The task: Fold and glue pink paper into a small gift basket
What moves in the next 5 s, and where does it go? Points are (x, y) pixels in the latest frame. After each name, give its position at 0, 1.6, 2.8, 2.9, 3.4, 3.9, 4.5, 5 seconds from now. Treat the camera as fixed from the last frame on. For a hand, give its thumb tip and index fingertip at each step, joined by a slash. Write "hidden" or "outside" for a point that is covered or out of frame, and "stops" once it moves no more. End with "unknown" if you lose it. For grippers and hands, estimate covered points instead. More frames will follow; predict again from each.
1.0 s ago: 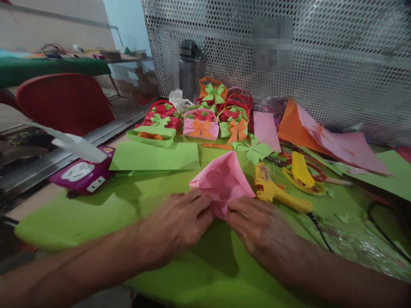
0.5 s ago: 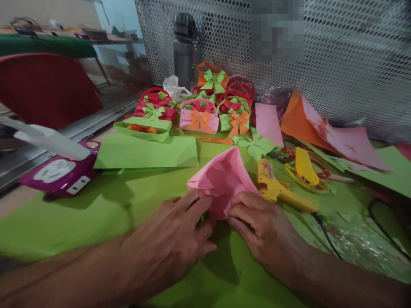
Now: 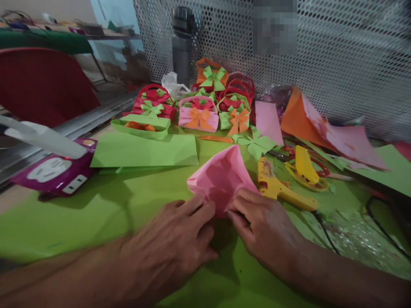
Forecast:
left hand: (220, 251)/(205, 239) (221, 281)/(220, 229) (220, 272)/(216, 233) (225, 276)/(216, 232) (226, 274)/(218, 234) (228, 272)/(214, 230) (224, 265)/(214, 234) (223, 260)/(210, 240)

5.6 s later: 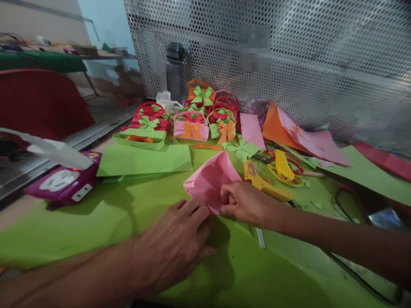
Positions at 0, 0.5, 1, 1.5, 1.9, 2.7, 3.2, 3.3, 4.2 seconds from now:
pink folded paper basket: (212, 181) (212, 181) (212, 182) (237, 164) (266, 144) (279, 146) (266, 180) (266, 177) (279, 180)
left hand: (215, 248)/(209, 231) (211, 242)/(209, 229) (213, 226)/(211, 216) unknown
right hand: (225, 213)/(227, 209) (230, 213)/(224, 210) (237, 206)/(229, 202) (260, 168)/(254, 162) (288, 141)/(284, 125) (301, 140)/(302, 129) (281, 162)/(279, 173) (283, 161)/(282, 171) (281, 162)/(285, 166)

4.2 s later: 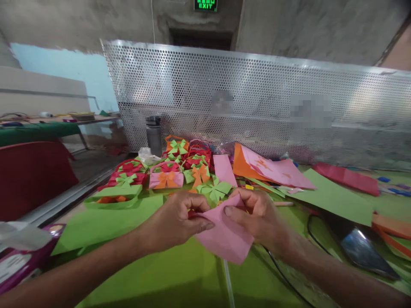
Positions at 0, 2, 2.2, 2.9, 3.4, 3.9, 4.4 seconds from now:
pink folded paper basket: (226, 229) (212, 223) (213, 225) (214, 229) (217, 229) (213, 228) (218, 232)
right hand: (225, 211)/(230, 214) (223, 204)/(222, 191) (225, 200)/(223, 188) (224, 200)/(218, 191) (225, 198)/(221, 188) (219, 216)/(214, 196) (221, 209)/(218, 208)

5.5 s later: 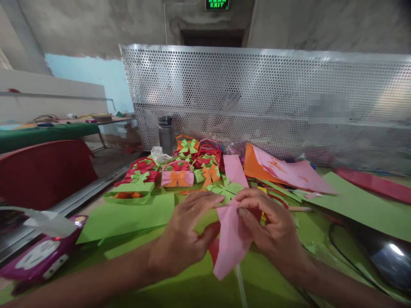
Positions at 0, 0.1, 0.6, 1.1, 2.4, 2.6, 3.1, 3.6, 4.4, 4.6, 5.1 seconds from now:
pink folded paper basket: (231, 238) (231, 240) (232, 245) (231, 253) (238, 257) (239, 257) (239, 257) (233, 246) (228, 237) (230, 235) (228, 219)
left hand: (215, 220)/(228, 201) (214, 213)/(228, 207) (218, 218)/(231, 218) (218, 216)/(234, 219) (232, 234)/(253, 236) (233, 236)/(250, 245) (235, 240)/(252, 255) (229, 232)/(241, 234) (226, 219)/(228, 224) (228, 221)/(234, 224) (232, 228)/(236, 228)
right hand: (241, 211)/(239, 213) (240, 213)/(237, 213) (239, 225)/(232, 228) (242, 241)/(222, 227) (241, 239)/(232, 237) (241, 241)/(233, 240) (241, 239)/(235, 235) (238, 230)/(235, 225) (240, 219)/(234, 219) (242, 223)/(236, 226) (242, 227)/(230, 229)

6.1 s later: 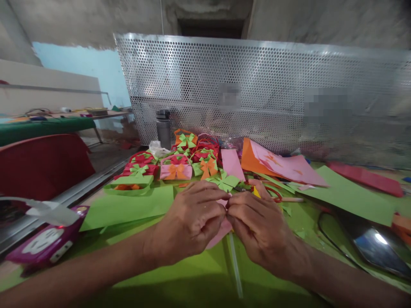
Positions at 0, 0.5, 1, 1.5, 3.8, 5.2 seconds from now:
pink folded paper basket: (220, 224) (216, 225) (216, 219) (215, 222) (199, 173) hidden
yellow hot glue gun: (233, 226) (233, 226) (233, 226) (233, 226) hidden (234, 217)
left hand: (222, 212)/(228, 223) (222, 207)/(229, 211) (214, 195)/(219, 198) (219, 207)/(230, 193) (196, 183)/(201, 164) unknown
right hand: (233, 215)/(226, 220) (233, 211)/(227, 217) (237, 204)/(232, 210) (234, 209)/(227, 214) unknown

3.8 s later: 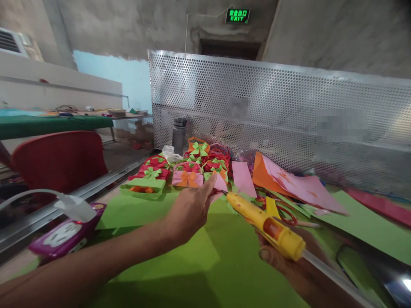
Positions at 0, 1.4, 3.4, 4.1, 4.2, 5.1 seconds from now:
pink folded paper basket: (217, 184) hidden (214, 182) (227, 190) (230, 197) (244, 229)
yellow hot glue gun: hidden (254, 237) (257, 213) (243, 228) (244, 228) hidden

